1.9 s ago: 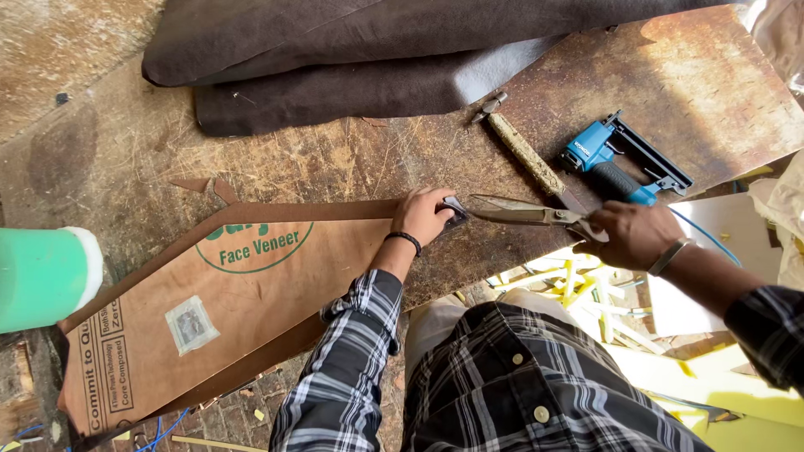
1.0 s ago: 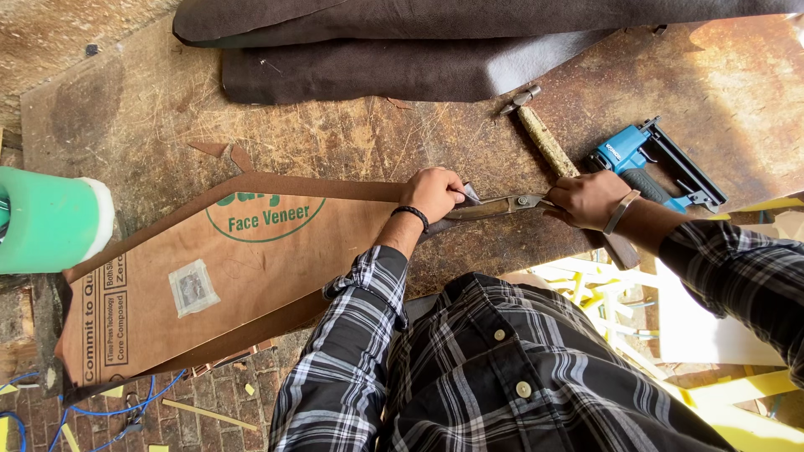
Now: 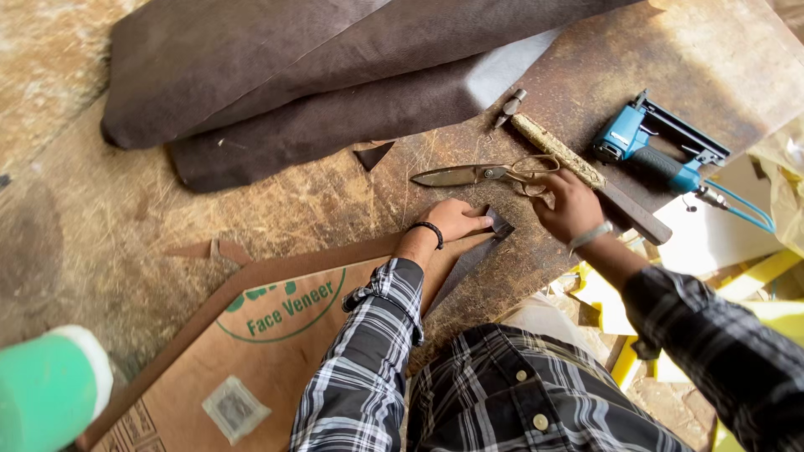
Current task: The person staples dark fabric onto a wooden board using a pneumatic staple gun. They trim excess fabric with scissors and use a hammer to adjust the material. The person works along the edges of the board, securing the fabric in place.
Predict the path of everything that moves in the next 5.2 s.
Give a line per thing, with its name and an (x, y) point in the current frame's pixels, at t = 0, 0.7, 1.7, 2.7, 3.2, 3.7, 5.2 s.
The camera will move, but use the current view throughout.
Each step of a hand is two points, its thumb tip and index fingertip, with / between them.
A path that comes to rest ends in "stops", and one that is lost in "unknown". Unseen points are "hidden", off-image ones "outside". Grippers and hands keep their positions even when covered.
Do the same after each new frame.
blue pneumatic staple gun: (656, 146) (656, 146) (640, 128) (534, 242) (528, 242) (614, 161) (668, 119)
wooden-handled hammer: (575, 163) (575, 163) (575, 163) (575, 163) (575, 163) (575, 163) (567, 262)
plywood board covered in dark fabric: (270, 352) (285, 339) (285, 329) (280, 352) (279, 352) (286, 344) (275, 362)
left hand: (488, 223)/(473, 222) (495, 215)/(486, 204) (487, 242)/(489, 243) (496, 244)/(489, 250) (496, 241)/(493, 247) (498, 238)/(498, 241) (485, 242)/(487, 247)
right hand: (532, 198)/(529, 186) (506, 228)/(502, 229) (590, 174)/(597, 152) (535, 272)/(546, 276) (530, 271)/(539, 273) (601, 195)/(621, 185) (572, 293)/(573, 281)

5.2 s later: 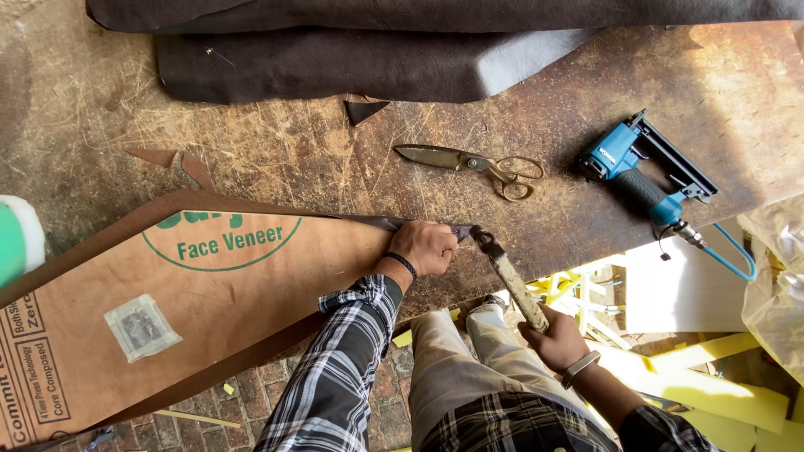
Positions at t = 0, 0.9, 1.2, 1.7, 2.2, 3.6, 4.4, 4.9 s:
large metal scissors: (470, 162) (470, 162) (470, 138) (501, 182) (536, 248) (512, 204) (519, 212) (525, 240)
wooden-handled hammer: (518, 286) (564, 169) (571, 160) stops
plywood board covered in dark fabric: (191, 295) (196, 301) (199, 301) (194, 301) (191, 312) (196, 315) (187, 321) (188, 339)
small dark pointed fabric scrap: hidden hidden hidden hidden hidden (400, 239) (332, 331) (332, 331)
left hand: (444, 241)/(445, 247) (465, 239)/(457, 226) (461, 242)/(459, 243) (457, 243)/(456, 239) (454, 242)/(449, 239) (393, 213)/(390, 209) (427, 267)/(423, 256) (419, 255)/(416, 254)
right hand: (515, 319)/(522, 307) (577, 217)/(597, 190) (535, 166)/(519, 144) (511, 215)/(533, 222) (556, 268)/(575, 244) (520, 238)/(540, 230) (540, 245)/(558, 230) (547, 249)/(557, 237)

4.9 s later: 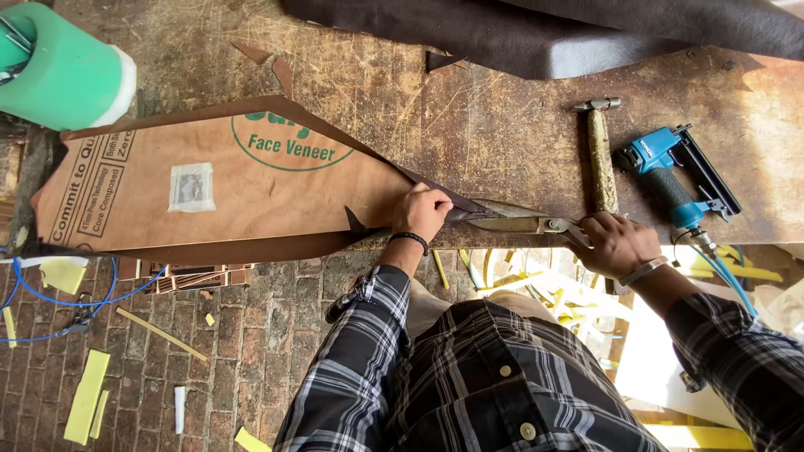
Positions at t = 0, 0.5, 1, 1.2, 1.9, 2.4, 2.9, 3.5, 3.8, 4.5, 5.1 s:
large metal scissors: (548, 225) (543, 211) (552, 209) (547, 222) (548, 197) (529, 169) (514, 145) stops
plywood board covered in dark fabric: (241, 186) (244, 187) (247, 182) (252, 183) (257, 188) (258, 192) (270, 197) (289, 216) (302, 216) (322, 229) (329, 225)
small brown fabric scrap: hidden hidden hidden hidden hidden (394, 208) (330, 197) (367, 89) stops
left hand: (450, 204)/(448, 203) (447, 202)/(444, 200) (435, 194)/(435, 192) (436, 201)/(436, 198) (484, 224)/(486, 219) (400, 204)/(397, 204) (332, 195)/(331, 187) (289, 143)/(283, 141) (312, 138)/(306, 141) (344, 155)/(338, 159) (346, 169)/(347, 169)
right hand: (567, 237)/(578, 231) (568, 229)/(587, 214) (569, 229)/(585, 223) (559, 243)/(576, 238) (549, 233)/(575, 229) (532, 202)/(552, 200) (427, 236)/(433, 216) (414, 185)/(426, 169) (372, 167)/(390, 139) (370, 157)/(375, 161) (349, 192)/(348, 178)

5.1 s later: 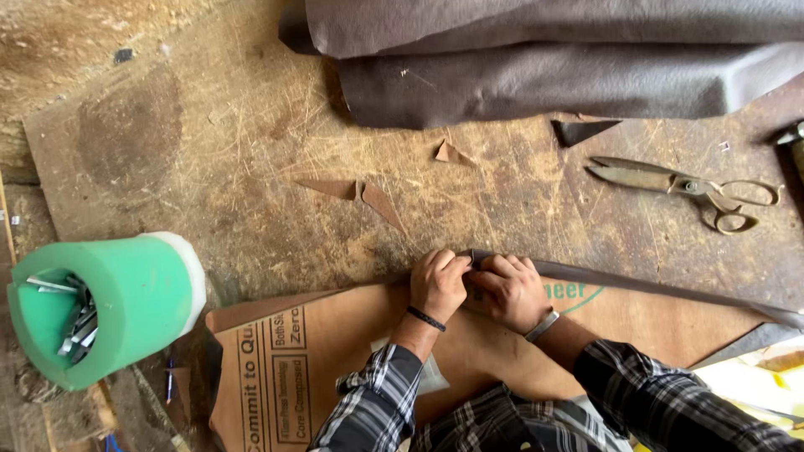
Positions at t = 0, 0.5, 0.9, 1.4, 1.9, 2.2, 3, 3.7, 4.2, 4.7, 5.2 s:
large metal scissors: (686, 186) (686, 186) (686, 186) (686, 186) (686, 186) (686, 186) (686, 186) (686, 186) (686, 186) (678, 156) (558, 154)
blue pneumatic staple gun: outside outside outside outside (502, 264) (484, 265) (575, 339) (675, 402) (675, 396) outside outside
wooden-handled hammer: (796, 153) (796, 153) (796, 153) (796, 153) (796, 153) (796, 153) (796, 153) (796, 153) (796, 153) (796, 153) (795, 231)
plywood board covered in dark fabric: (471, 345) (478, 342) (469, 334) (464, 330) (443, 336) (428, 340) (441, 349) (504, 300) (521, 301) stops
left hand: (463, 267)/(466, 267) (481, 296)/(476, 260) (466, 290)/(464, 256) (463, 284)/(459, 253) (465, 272)/(458, 248) (472, 278)/(460, 250) (474, 266)/(461, 239) (508, 190)/(487, 194) (576, 202)/(561, 189) (648, 182)/(628, 159) (518, 177)/(525, 147)
right hand: (481, 298)/(475, 281) (492, 294)/(482, 284) outside outside (498, 285)/(510, 290) (483, 273)/(494, 279) (573, 345)/(579, 347) (615, 393)/(631, 377) (621, 408)/(625, 358) outside outside

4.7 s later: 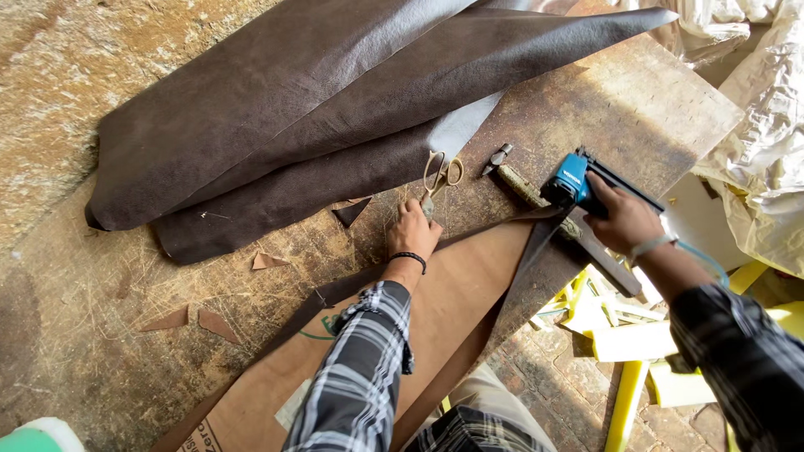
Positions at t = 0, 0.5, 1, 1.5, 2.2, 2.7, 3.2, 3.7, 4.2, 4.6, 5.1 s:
large metal scissors: (428, 201) (331, 237) (185, 386) (112, 436) (47, 433) stops
blue pneumatic staple gun: (590, 188) (583, 214) (583, 214) (583, 214) (583, 214) (583, 214) (583, 214) (583, 214) (583, 214) (607, 184) (574, 209)
wooden-handled hammer: (563, 226) (559, 211) (426, 264) (258, 329) (100, 340) stops
plywood board covered in dark fabric: (377, 345) (377, 345) (377, 345) (377, 345) (346, 384) (408, 292) (419, 297) (422, 314) (413, 295) (402, 289) (385, 287)
left hand: (431, 221)/(413, 208) (328, 257)/(322, 233) (211, 377)/(196, 353) (173, 398)/(147, 381) outside (265, 451)/(259, 409) (272, 415)/(264, 402) outside/(214, 401) (250, 439)/(243, 386) outside/(166, 426) outside/(148, 432)
right hand: (585, 220)/(590, 173) (589, 266)/(596, 235) (549, 228)/(561, 202) (329, 326)/(329, 299) (236, 443)/(203, 417) (284, 424)/(246, 410) outside/(261, 448) (280, 420)/(278, 424) (392, 361)/(394, 349) (565, 214)/(593, 178) (564, 220)/(566, 164)

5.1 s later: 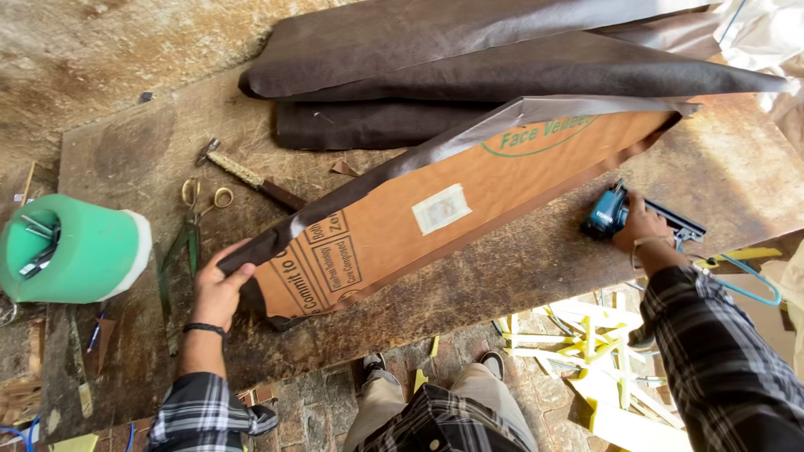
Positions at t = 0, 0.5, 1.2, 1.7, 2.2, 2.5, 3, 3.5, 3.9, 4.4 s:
blue pneumatic staple gun: (628, 217) (184, 336) (152, 315) (280, 304) (480, 260) (552, 252) (574, 234) (574, 234) (580, 255) (612, 214)
plywood board covered in dark fabric: (455, 201) (465, 203) (433, 211) (443, 214) (436, 202) (452, 196) (502, 205) (495, 224) (503, 206) (505, 213)
left hand: (254, 266)/(248, 244) (313, 261)/(312, 233) (309, 270)/(302, 232) (288, 286)/(305, 235) (371, 219)/(395, 178) (416, 206)/(445, 156) (510, 168)/(527, 140) (561, 175)/(578, 131) (514, 180)/(542, 123) (518, 180)/(548, 123)
right hand: (615, 239)/(634, 191) (379, 341)/(389, 320) (308, 332)/(322, 319) (353, 321)/(368, 317) (478, 294)/(505, 258) (528, 280)/(534, 243) (571, 180)/(543, 182) (572, 183)/(552, 178) (519, 261)/(555, 243) (587, 236)/(593, 226)

